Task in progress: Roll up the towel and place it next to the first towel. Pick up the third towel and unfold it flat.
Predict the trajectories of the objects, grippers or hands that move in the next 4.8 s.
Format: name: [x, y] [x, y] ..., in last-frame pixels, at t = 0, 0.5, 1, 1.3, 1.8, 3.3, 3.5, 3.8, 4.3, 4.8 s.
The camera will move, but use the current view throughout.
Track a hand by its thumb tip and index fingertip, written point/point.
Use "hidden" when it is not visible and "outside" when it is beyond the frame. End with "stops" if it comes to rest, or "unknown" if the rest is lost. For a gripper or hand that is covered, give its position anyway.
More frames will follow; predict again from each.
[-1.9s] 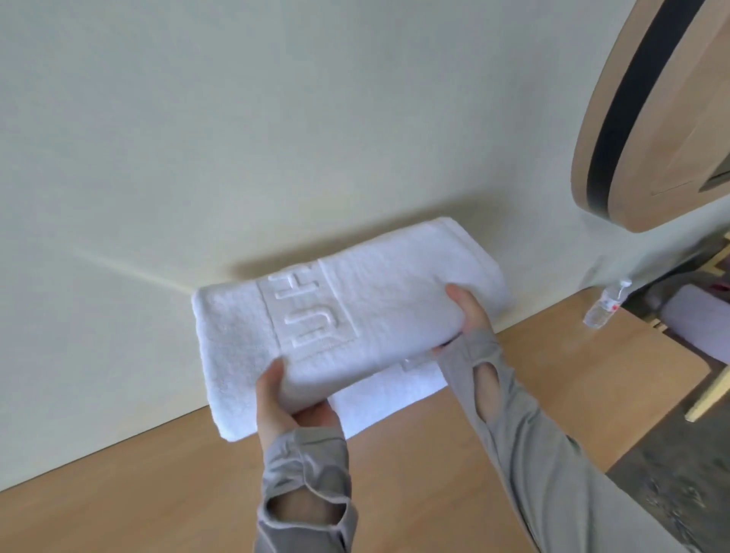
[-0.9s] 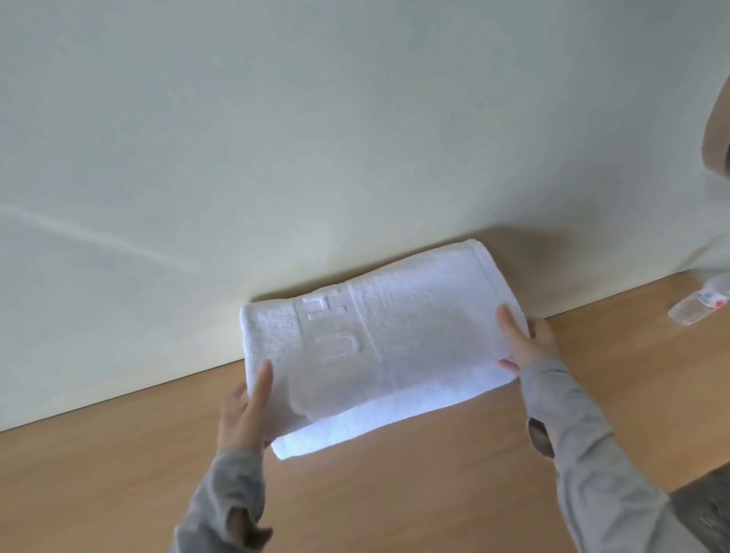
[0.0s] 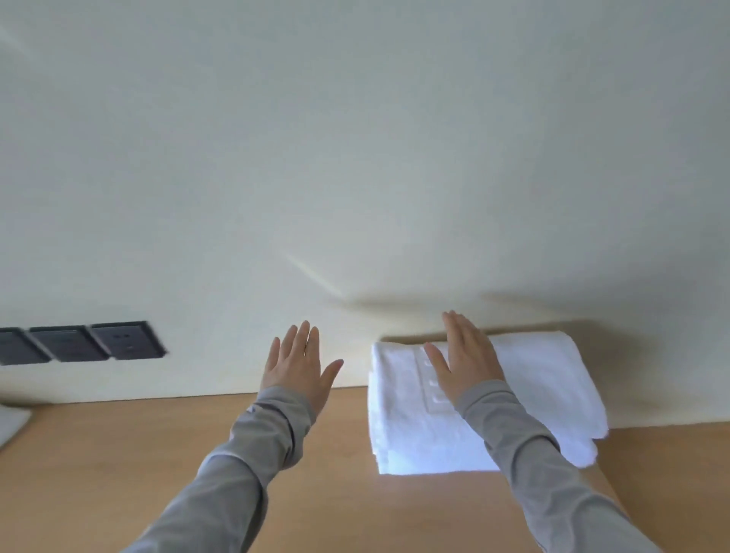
white U Hotel bath towel: [10, 423] [10, 423] [10, 423] [10, 423] [10, 423] outside outside [18, 507] [207, 547] outside
left hand: [337, 350]/[312, 316] outside unknown
right hand: [430, 339]/[446, 307] [58, 285]/[100, 228] outside outside outside outside outside outside [148, 520]/[214, 527] outside/[143, 542]

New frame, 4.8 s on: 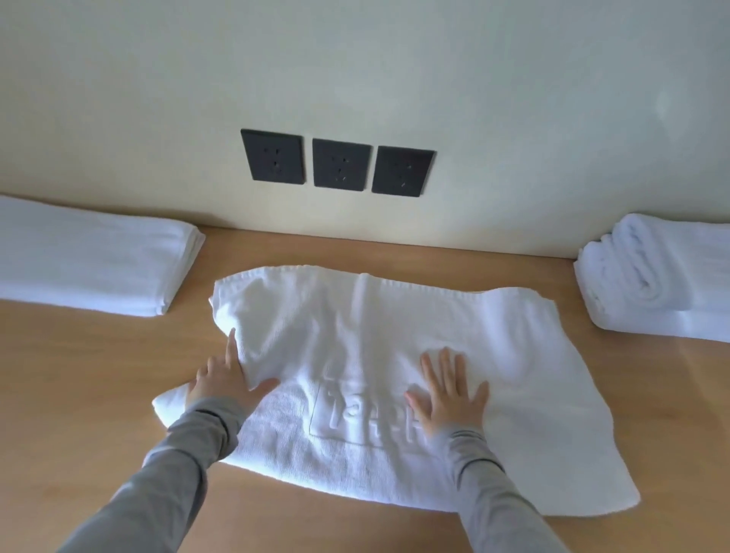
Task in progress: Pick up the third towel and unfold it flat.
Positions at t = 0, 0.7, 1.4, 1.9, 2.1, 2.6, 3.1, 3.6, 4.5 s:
white U Hotel bath towel: [394, 388] [425, 379] [374, 350] [359, 340] [358, 340] [362, 341] [358, 342] [374, 331] [363, 335]
left hand: [278, 375]/[226, 328] [283, 332]/[252, 334] [254, 292]/[255, 291] [245, 289]/[251, 286] [244, 291]/[248, 283] [245, 288]/[253, 276] [244, 288]/[252, 276] [251, 287]/[249, 284] [258, 279]/[261, 257]
right hand: [411, 390]/[431, 353] [331, 341]/[338, 306] [284, 296]/[266, 278] [249, 270]/[249, 273] [248, 279]/[249, 279] [252, 281]/[254, 281] [247, 282]/[257, 275] [260, 260]/[260, 268] [267, 265]/[266, 270]

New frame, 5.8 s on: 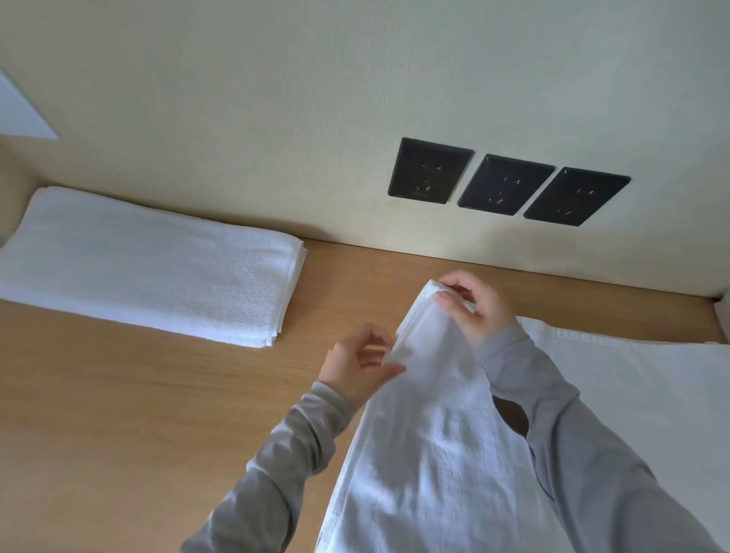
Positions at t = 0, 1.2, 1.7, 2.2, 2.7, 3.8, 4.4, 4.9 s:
white U Hotel bath towel: [502, 439] outside hidden hidden hidden hidden outside [482, 441]
left hand: [399, 369]/[391, 349] [450, 363]/[385, 358] unknown
right hand: [434, 291]/[432, 291] outside unknown

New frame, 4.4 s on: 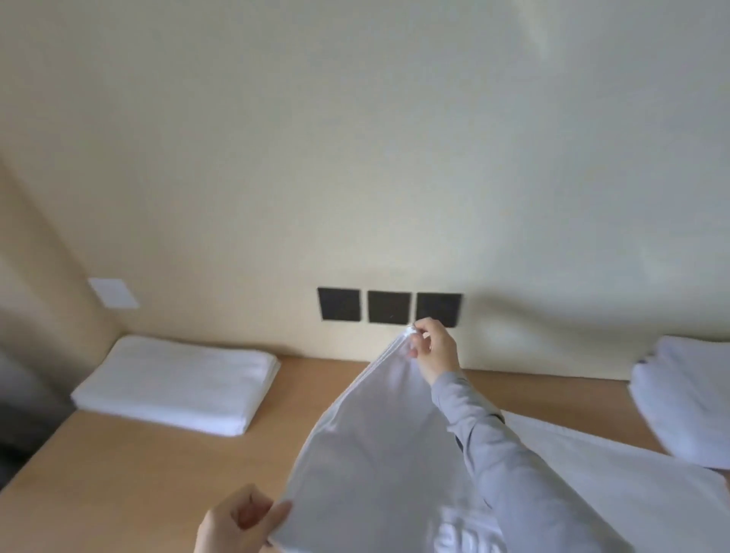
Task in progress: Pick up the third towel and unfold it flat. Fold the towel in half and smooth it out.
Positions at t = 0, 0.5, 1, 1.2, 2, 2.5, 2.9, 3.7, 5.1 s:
white U Hotel bath towel: [462, 485] [415, 507] [427, 526] stops
left hand: [291, 510]/[263, 533] [231, 535]/[214, 548] [282, 501]/[272, 480] [284, 514]/[270, 486] [290, 494]/[283, 467] [294, 494]/[278, 464] [262, 521]/[245, 497] [265, 522]/[264, 495] [421, 528]/[390, 503]
right hand: [416, 338]/[409, 335] [323, 375]/[317, 372] [288, 453]/[284, 440] [284, 456]/[283, 433] [299, 490]/[297, 460] [369, 419]/[374, 394] [286, 447]/[272, 423] [261, 458]/[254, 445] outside/[427, 544]

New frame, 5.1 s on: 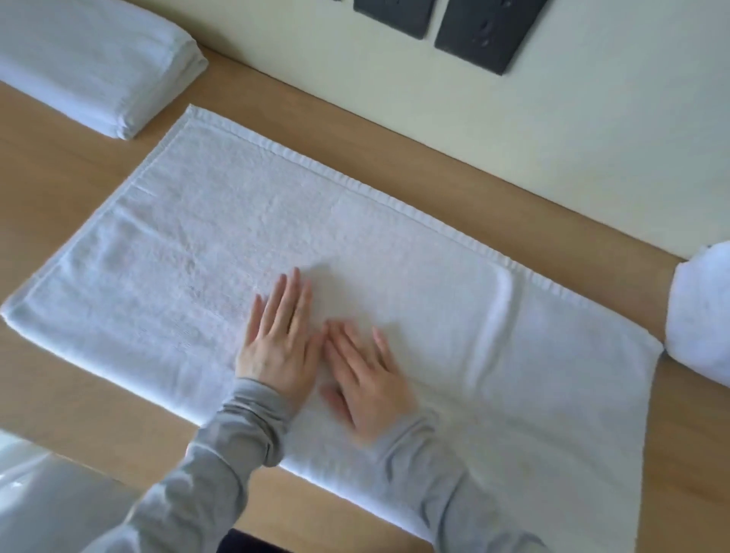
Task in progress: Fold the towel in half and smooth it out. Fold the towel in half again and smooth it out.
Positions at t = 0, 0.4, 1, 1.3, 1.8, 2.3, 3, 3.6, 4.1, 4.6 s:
white U Hotel bath towel: [365, 314] [365, 314] [365, 314] [365, 314] [365, 314] [365, 314] [365, 314] [382, 341] [396, 348] [383, 363]
left hand: [323, 322]/[301, 284] [327, 333]/[305, 283] [333, 333]/[308, 284] [403, 370]/[378, 313] [482, 414]/[449, 359] [486, 412]/[448, 358] [487, 426]/[448, 383] outside outside outside
right hand: [328, 380]/[331, 336] [571, 313]/[589, 286] [575, 470]/[592, 433] [521, 482]/[544, 428] [616, 348]/[626, 315] [575, 515]/[567, 466] [602, 425]/[605, 376] [601, 327]/[612, 295] [636, 329]/[634, 293] [682, 267]/[707, 250]

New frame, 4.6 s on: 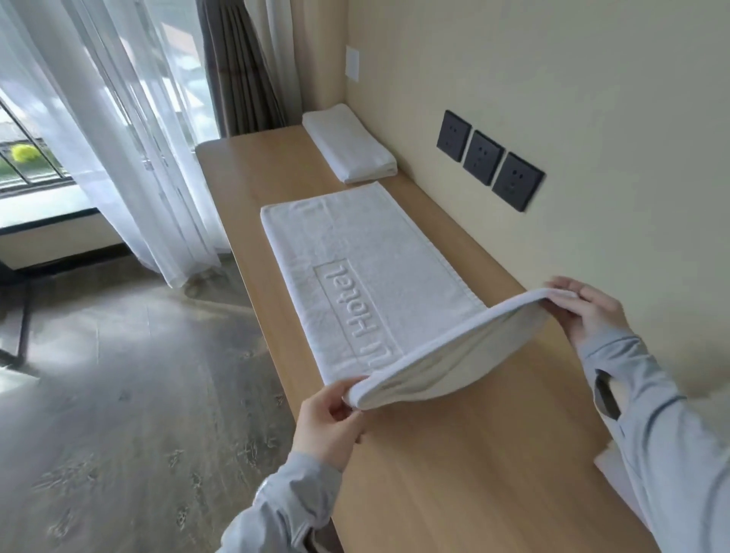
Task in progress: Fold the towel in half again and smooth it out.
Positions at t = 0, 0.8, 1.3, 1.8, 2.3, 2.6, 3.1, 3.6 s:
white U Hotel bath towel: [376, 296] [349, 243] [341, 254] [350, 236] [339, 233] [335, 228] [343, 212] [341, 214]
left hand: [381, 411]/[378, 385] [273, 186]/[271, 207] [259, 207]/[254, 202] [289, 197]/[287, 205] [283, 202]/[275, 198] [282, 197]/[273, 192] [281, 193]/[275, 198] [313, 206]/[319, 191]
right hand: [545, 300]/[549, 284] [437, 153]/[439, 152] [382, 182]/[383, 174] [364, 199]/[363, 189] [367, 191]/[369, 186] [365, 182]/[369, 179] [325, 193]/[324, 189] [356, 188]/[368, 175]

